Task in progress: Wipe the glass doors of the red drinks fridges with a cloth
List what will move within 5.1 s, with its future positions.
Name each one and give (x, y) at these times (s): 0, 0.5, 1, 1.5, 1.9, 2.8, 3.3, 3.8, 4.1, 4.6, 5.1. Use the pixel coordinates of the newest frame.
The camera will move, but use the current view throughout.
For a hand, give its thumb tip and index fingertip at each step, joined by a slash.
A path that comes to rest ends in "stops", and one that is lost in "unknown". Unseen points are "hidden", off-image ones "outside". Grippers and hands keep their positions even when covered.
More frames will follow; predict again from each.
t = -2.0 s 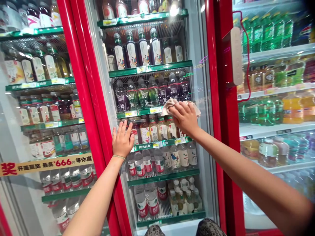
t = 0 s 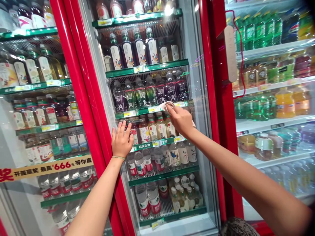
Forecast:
white cleaning cloth: (173, 111) (172, 110) (172, 109) (173, 109) (168, 115) (168, 110) (168, 109) (166, 113) (167, 107) (166, 109) (164, 114)

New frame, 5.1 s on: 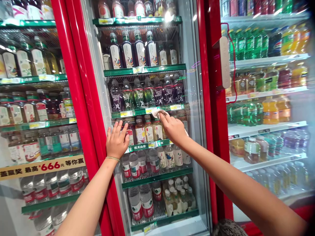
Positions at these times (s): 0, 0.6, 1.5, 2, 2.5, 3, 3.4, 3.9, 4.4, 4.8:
white cleaning cloth: (161, 115) (166, 130) (182, 124) (194, 116) (154, 123) (196, 123) (166, 138) (171, 138) (166, 116) (135, 130)
right hand: (166, 122)/(160, 113) (168, 135)/(161, 126) (170, 129)/(173, 118) (183, 122)/(184, 111) (146, 133)/(142, 122) (181, 128)/(183, 117) (161, 149)/(155, 140) (161, 147)/(158, 136) (155, 126)/(151, 114) (130, 142)/(118, 135)

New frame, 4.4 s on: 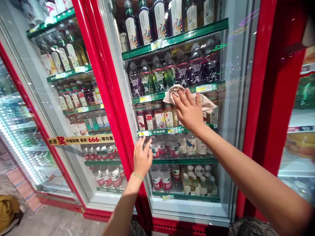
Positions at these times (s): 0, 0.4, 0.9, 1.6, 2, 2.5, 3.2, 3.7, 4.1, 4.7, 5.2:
white cleaning cloth: (188, 100) (152, 115) (142, 133) (181, 115) (213, 96) (181, 120) (204, 123) (211, 119) (238, 108) (204, 90) (209, 79)
left hand: (149, 150)/(152, 140) (129, 137)/(127, 125) (115, 133)/(115, 122) (132, 121)/(134, 111) (144, 110)/(144, 100) (162, 109)/(162, 97) (163, 112)/(163, 99) stops
right hand: (174, 112)/(170, 98) (148, 127)/(137, 120) (142, 141)/(132, 138) (170, 123)/(169, 125) (195, 106)/(188, 108) (183, 130)/(173, 123) (202, 132)/(193, 121) (208, 129)/(199, 119) (227, 119)/(232, 104) (194, 104)/(196, 87) (196, 97)/(195, 80)

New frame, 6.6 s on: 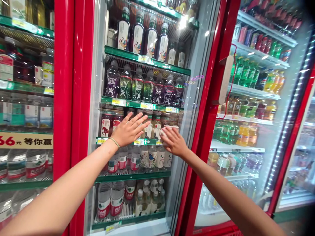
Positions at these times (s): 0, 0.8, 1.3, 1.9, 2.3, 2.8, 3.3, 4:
white cleaning cloth: (168, 132) (191, 124) (188, 121) (171, 114) (185, 120) (194, 119) (187, 119) (184, 113)
left hand: (142, 132)/(151, 123) (142, 131)/(151, 122) (137, 127)/(146, 117) (137, 127)/(146, 117) (138, 127)/(146, 117) (138, 127)/(146, 117) (138, 128)/(146, 117) (136, 129)/(144, 120)
right hand: (163, 144)/(159, 135) (181, 129)/(184, 119) (179, 130)/(179, 119) (163, 125)/(161, 115) (175, 128)/(179, 117) (185, 128)/(188, 117) (176, 124)/(182, 115) (171, 119)/(176, 108)

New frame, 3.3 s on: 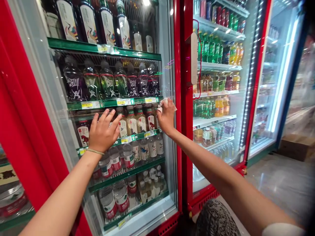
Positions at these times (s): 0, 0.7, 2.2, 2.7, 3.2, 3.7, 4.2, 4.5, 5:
white cleaning cloth: (166, 106) (160, 101) (121, 104) (110, 106) (108, 107) (109, 107) (107, 104) (91, 108) (69, 122)
left hand: (117, 127)/(122, 115) (115, 129)/(121, 118) (61, 140)/(71, 133) (62, 141)/(71, 136) (63, 141)/(72, 136) (63, 141)/(73, 136) (61, 141)/(71, 136) (52, 140)/(60, 130) (39, 150)/(47, 138)
right hand: (157, 113)/(160, 103) (150, 110)/(152, 98) (114, 117)/(105, 105) (108, 118)/(97, 112) (108, 114)/(98, 112) (109, 114)/(101, 112) (111, 117)/(93, 109) (91, 123)/(72, 114) (70, 135)/(47, 127)

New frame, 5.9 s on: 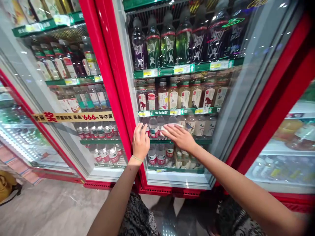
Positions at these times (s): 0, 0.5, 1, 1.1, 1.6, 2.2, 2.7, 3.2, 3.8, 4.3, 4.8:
white cleaning cloth: (172, 128) (200, 112) (188, 114) (185, 115) (185, 118) (184, 117) (182, 118) (181, 118) (182, 117) (184, 115) (185, 115)
left hand: (146, 135)/(147, 125) (166, 126)/(168, 116) (168, 125)/(169, 115) (169, 125)/(169, 115) (168, 128)/(170, 118) unknown
right hand: (173, 136)/(162, 131) (193, 124)/(190, 113) (188, 121)/(181, 112) (186, 121)/(180, 113) (188, 123)/(180, 115) (186, 124)/(178, 116) stops

